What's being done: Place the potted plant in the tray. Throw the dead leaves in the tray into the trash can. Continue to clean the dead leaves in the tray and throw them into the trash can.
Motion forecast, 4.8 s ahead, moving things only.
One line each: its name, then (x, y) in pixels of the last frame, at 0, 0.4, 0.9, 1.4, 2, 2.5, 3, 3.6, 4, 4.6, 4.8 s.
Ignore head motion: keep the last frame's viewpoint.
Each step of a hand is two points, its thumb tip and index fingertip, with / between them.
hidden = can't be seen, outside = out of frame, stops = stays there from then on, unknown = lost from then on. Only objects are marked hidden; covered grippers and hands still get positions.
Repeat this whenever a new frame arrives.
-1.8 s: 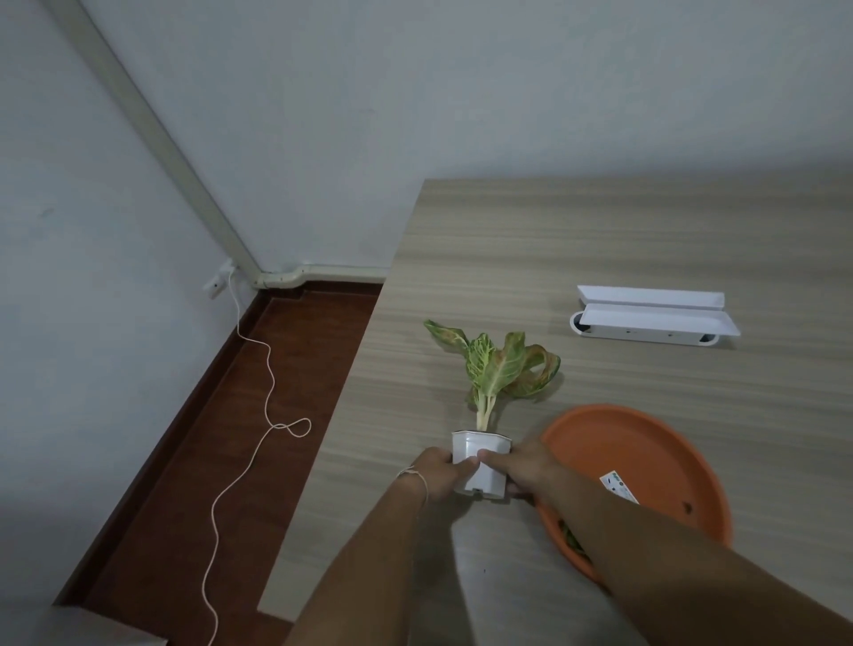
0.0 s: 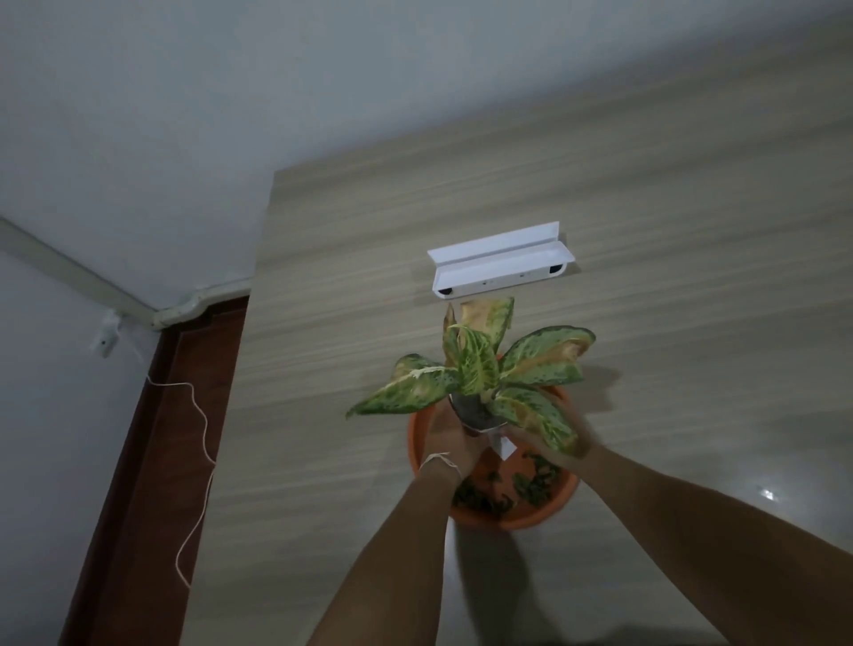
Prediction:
small clump of dead leaves: (472, 497) (461, 483) (469, 494) (450, 473) (381, 510) outside outside outside outside hidden hidden
bunch of dead leaf scraps: (500, 505) (500, 505) (475, 494) (486, 462) (428, 472) outside outside outside outside hidden hidden
left hand: (497, 429)/(485, 398) (460, 504)/(456, 484) (468, 491)/(465, 470) (446, 484)/(456, 477) (369, 520)/(373, 517) outside outside outside outside (387, 524)/(379, 500) (482, 504)/(484, 482)
right hand: (524, 409)/(521, 391) (487, 473)/(497, 459) (470, 499)/(469, 491) (502, 470)/(515, 480) (444, 489)/(438, 501) outside outside outside outside (449, 494)/(464, 502) (517, 479)/(524, 463)

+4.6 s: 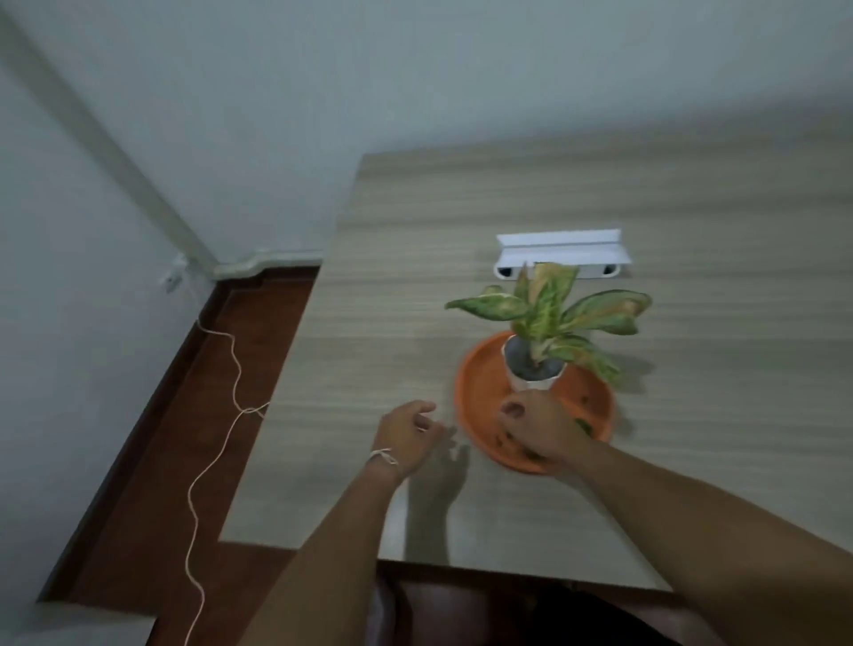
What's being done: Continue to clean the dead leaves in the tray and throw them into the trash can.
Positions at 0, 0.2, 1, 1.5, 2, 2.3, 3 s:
small clump of dead leaves: (528, 443) (528, 443) (545, 442) (509, 424) (364, 481) (225, 600) outside
bunch of wilted green leaves: (584, 428) (584, 428) (551, 440) (528, 416) (406, 450) (280, 537) outside
left hand: (443, 428)/(437, 412) (526, 430)/(529, 417) (553, 445)/(544, 447) (507, 429)/(509, 425) (360, 489)/(361, 486) (225, 615)/(223, 607) outside
right hand: (499, 416)/(510, 427) (558, 421)/(563, 414) (567, 433)/(560, 440) (545, 417)/(539, 423) (414, 448)/(405, 452) (286, 539)/(280, 541) (181, 643)/(192, 638)

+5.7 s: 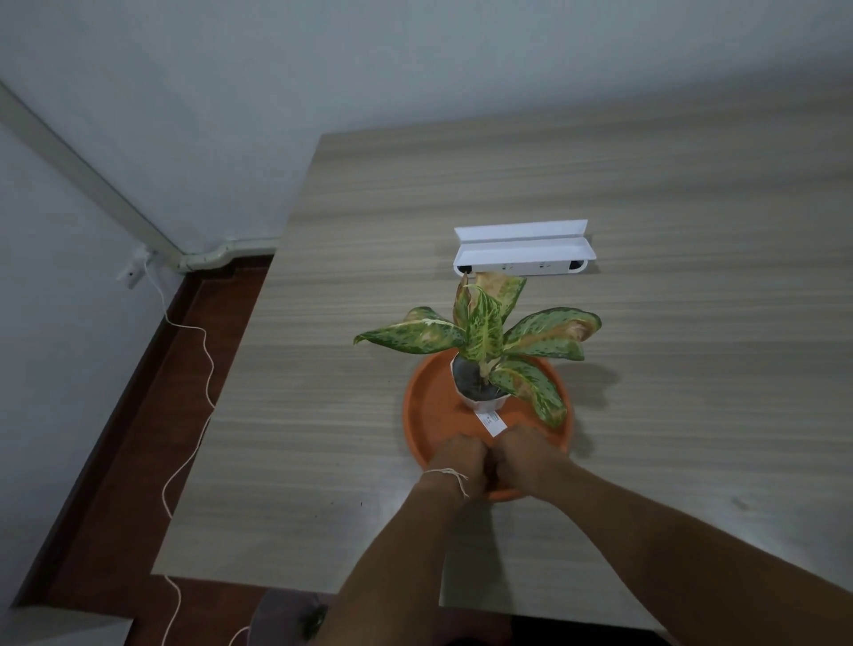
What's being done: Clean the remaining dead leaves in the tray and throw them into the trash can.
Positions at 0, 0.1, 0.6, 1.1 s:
left hand: (491, 472)/(488, 470) (478, 461)/(478, 460) (320, 497)/(325, 491) outside
right hand: (507, 460)/(503, 460) (505, 453)/(504, 460) (379, 475)/(372, 481) outside

